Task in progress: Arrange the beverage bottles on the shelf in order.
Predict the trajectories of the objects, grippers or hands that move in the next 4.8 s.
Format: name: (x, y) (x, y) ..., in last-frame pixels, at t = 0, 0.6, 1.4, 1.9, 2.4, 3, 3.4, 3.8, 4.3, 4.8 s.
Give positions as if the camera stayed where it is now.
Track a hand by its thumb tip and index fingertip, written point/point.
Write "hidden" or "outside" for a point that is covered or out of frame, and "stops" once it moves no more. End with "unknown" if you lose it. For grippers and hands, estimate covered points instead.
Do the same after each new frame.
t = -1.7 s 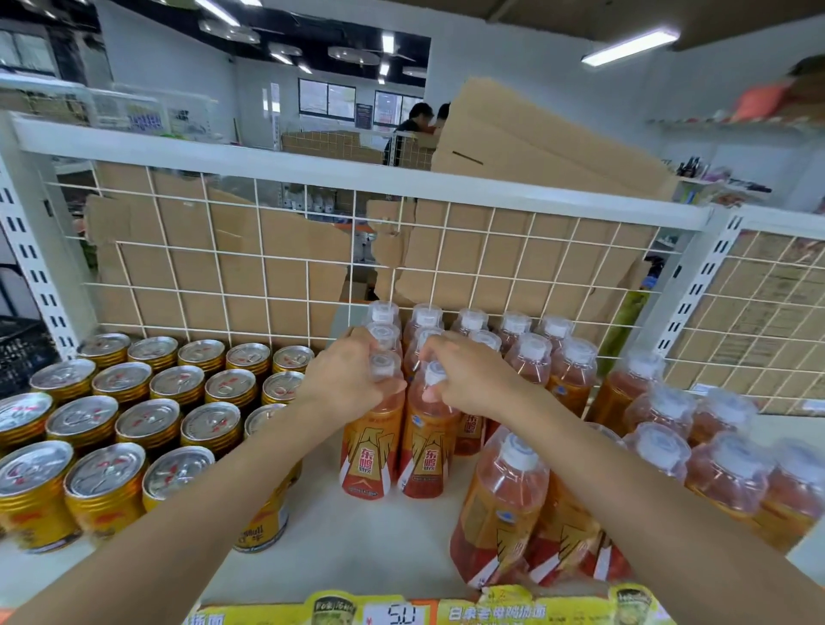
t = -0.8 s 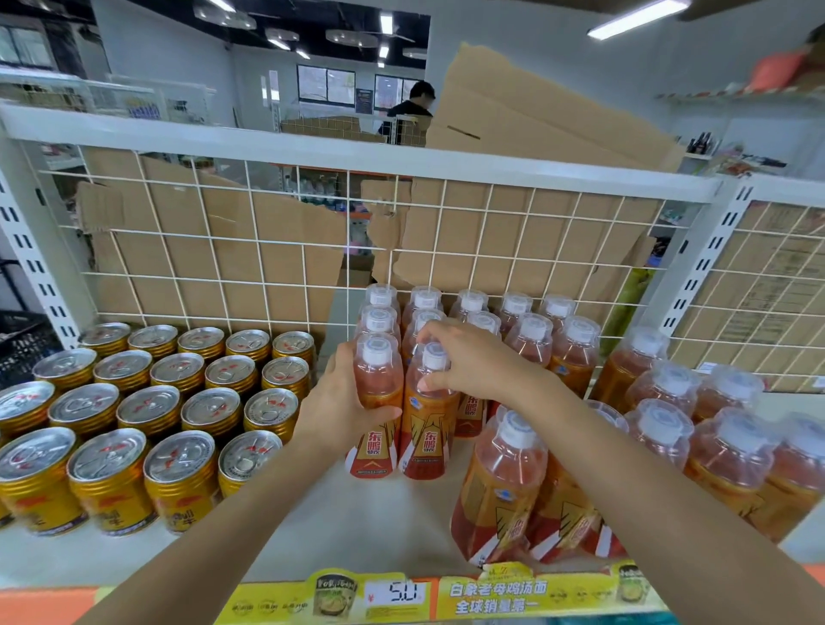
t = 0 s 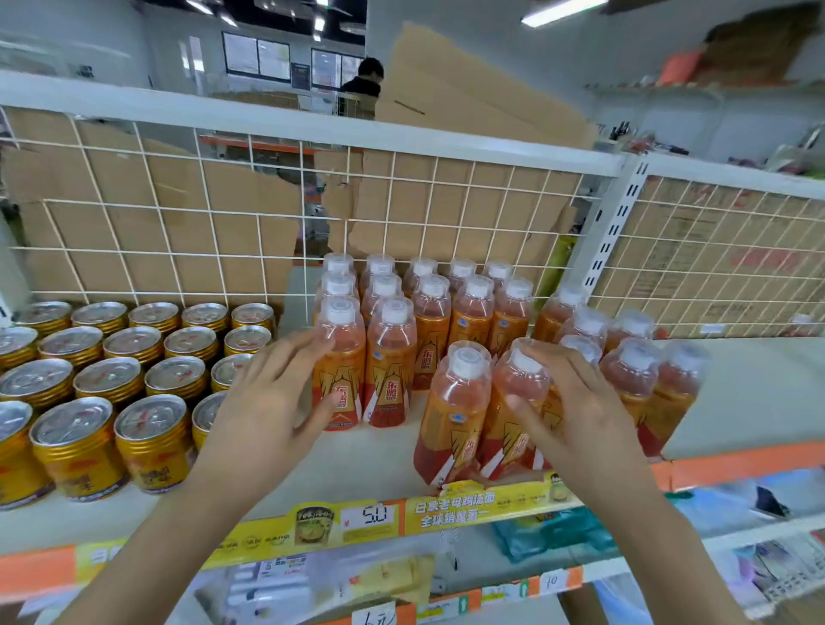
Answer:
orange drink bottle with clear cap: (452, 416) (452, 416) (453, 397) (454, 374) (439, 364) stops
orange drink bottle with clear cap: (512, 412) (512, 412) (508, 393) (502, 370) (485, 359) (486, 360) (488, 358) stops
left hand: (337, 391)/(332, 341) (469, 380)/(457, 337) (487, 360)/(475, 321) (489, 336)/(481, 300) (466, 326)/(464, 296) (464, 347)/(471, 290) (466, 342)/(472, 277) (473, 341)/(478, 288) (521, 312)/(514, 275) (554, 308)/(535, 296)
right hand: (511, 392)/(517, 349) (547, 387)/(544, 344) (503, 367)/(485, 313) (496, 345)/(488, 305) (475, 335)/(469, 298) (482, 335)/(480, 300) (482, 330)/(481, 286) (562, 312)/(567, 281) (581, 313)/(570, 287) (573, 349)/(550, 318)

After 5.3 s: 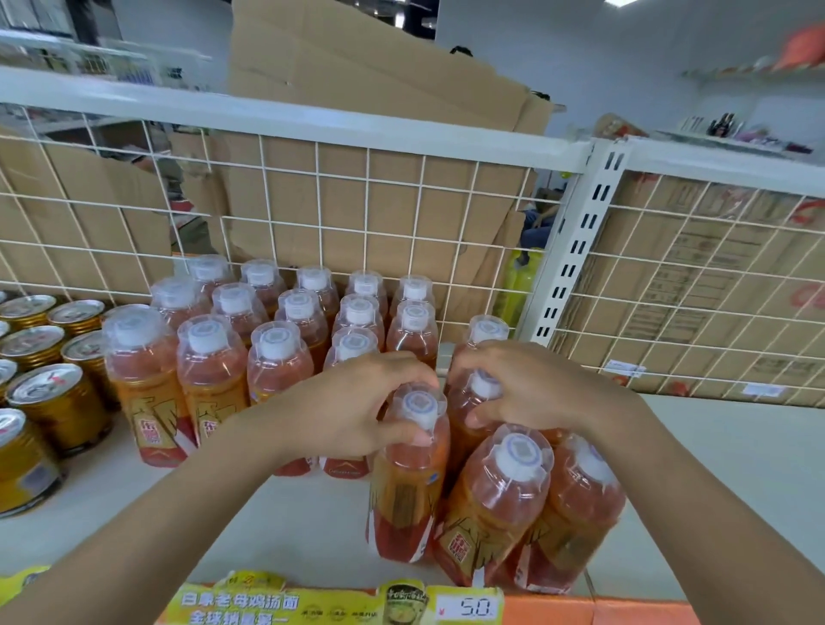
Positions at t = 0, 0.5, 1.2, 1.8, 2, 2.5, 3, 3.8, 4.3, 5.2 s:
orange drink bottle with clear cap: (409, 474) (420, 416) (414, 414) (414, 415) (409, 412) (410, 415) (409, 401) stops
orange drink bottle with clear cap: (492, 506) (492, 506) (492, 506) (492, 506) (492, 506) (492, 506) (492, 506) (465, 491) (269, 464) (127, 445)
orange drink bottle with clear cap: (569, 518) (569, 518) (569, 518) (569, 518) (569, 518) (569, 518) (569, 518) (562, 514) (458, 495) (158, 461)
left hand: (438, 436)/(449, 386) (443, 375)/(455, 332) (432, 368)/(455, 340) (440, 379)/(453, 337) (424, 373)/(454, 338) (423, 376)/(464, 333) (497, 472)/(529, 400) (503, 544)/(456, 448) (302, 500)/(243, 423) (139, 517)/(105, 435)
right hand: (456, 416)/(439, 372) (490, 403)/(476, 372) (467, 380)/(460, 353) (467, 377)/(469, 351) (466, 378)/(469, 352) (468, 381)/(473, 352) (575, 431)/(577, 395) (523, 544)/(576, 480) (420, 537)/(467, 462) (131, 500)/(198, 436)

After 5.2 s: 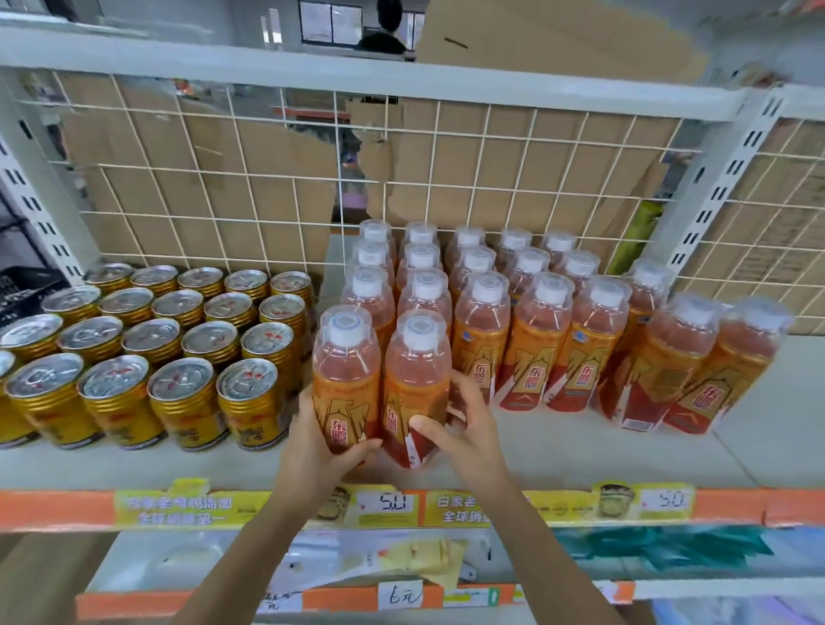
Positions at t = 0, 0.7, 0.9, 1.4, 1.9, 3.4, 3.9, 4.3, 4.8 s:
orange drink bottle with clear cap: (347, 387) (364, 386) (365, 383) (366, 378) stops
orange drink bottle with clear cap: (659, 365) (659, 365) (659, 365) (659, 365) (659, 365) (652, 395) (528, 407) (498, 388) (494, 391)
orange drink bottle with clear cap: (723, 367) (723, 367) (723, 367) (723, 367) (723, 367) (742, 404) (612, 399) (573, 388) (556, 388)
left hand: (382, 441)/(331, 378) (385, 443)/(354, 381) (377, 440)/(351, 372) (378, 429)/(357, 370) (373, 410)/(346, 333) (700, 378)/(714, 320) (561, 389)/(562, 323) (492, 374)/(531, 315) (497, 403)/(508, 314)
right hand: (410, 419)/(432, 370) (427, 430)/(446, 378) (422, 427)/(447, 375) (416, 424)/(448, 373) (510, 425)/(534, 375) (735, 393)/(722, 344) (593, 389)/(592, 328) (560, 368)/(566, 314) (538, 422)/(559, 368)

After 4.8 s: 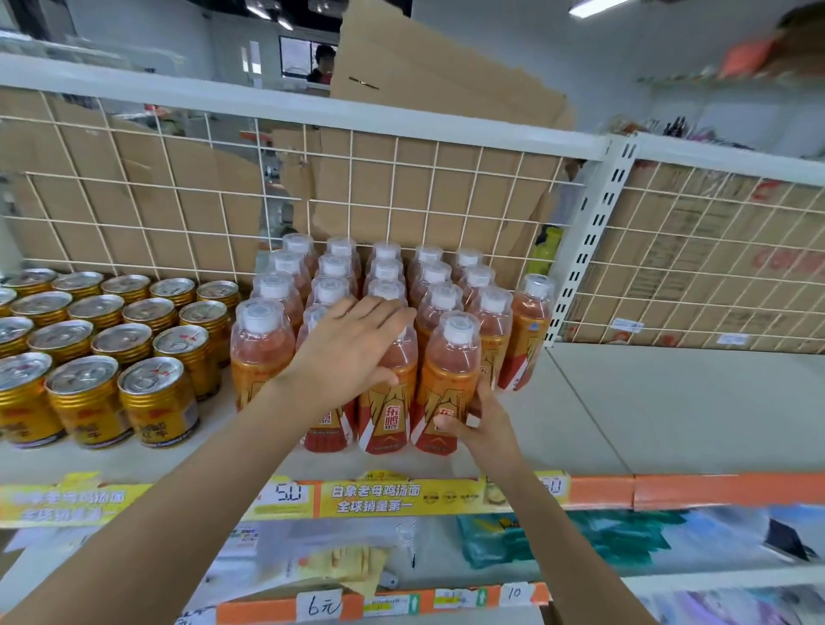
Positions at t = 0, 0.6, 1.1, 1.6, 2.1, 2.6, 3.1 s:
orange drink bottle with clear cap: (525, 332) (525, 332) (525, 332) (526, 331) (529, 345) (537, 389) (491, 385)
left hand: (386, 396)/(398, 315) (376, 393)/(399, 317) (411, 358)/(401, 319) (485, 301)/(469, 270) (482, 307)/(472, 275) (485, 310)/(471, 277) (479, 315)/(469, 278)
right hand: (431, 416)/(456, 368) (434, 413)/(451, 368) (465, 407)/(483, 359) (525, 345)/(544, 298) (516, 353)/(534, 314) (513, 399)/(542, 359) (469, 432)/(499, 370)

